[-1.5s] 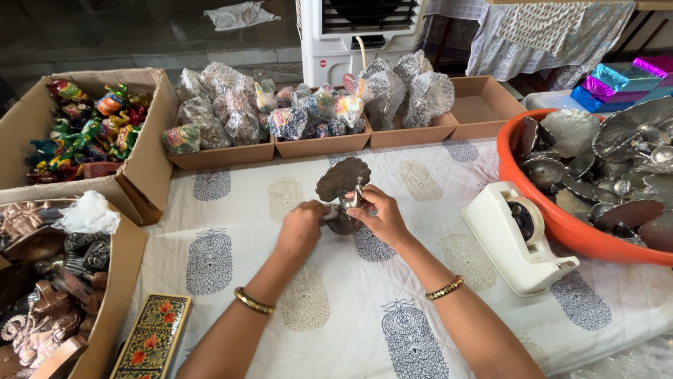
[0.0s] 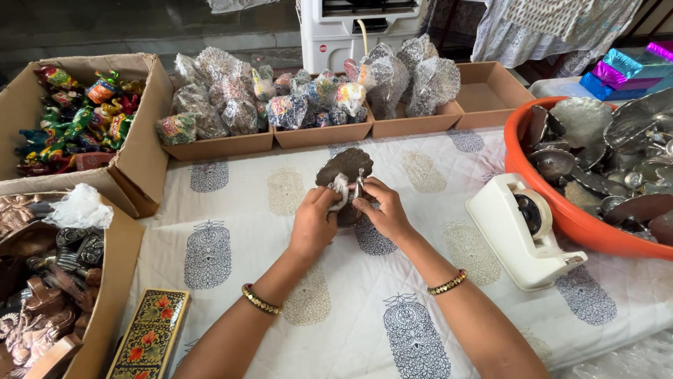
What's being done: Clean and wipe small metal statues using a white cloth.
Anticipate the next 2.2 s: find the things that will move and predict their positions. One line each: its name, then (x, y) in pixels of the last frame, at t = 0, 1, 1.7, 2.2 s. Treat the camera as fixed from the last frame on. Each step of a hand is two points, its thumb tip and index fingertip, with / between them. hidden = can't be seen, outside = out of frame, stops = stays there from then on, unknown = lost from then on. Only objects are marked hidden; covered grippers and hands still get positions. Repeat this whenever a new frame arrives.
left hand: (331, 213)/(337, 199) (340, 221)/(347, 211) (341, 220)/(345, 212) (341, 223)/(345, 217)

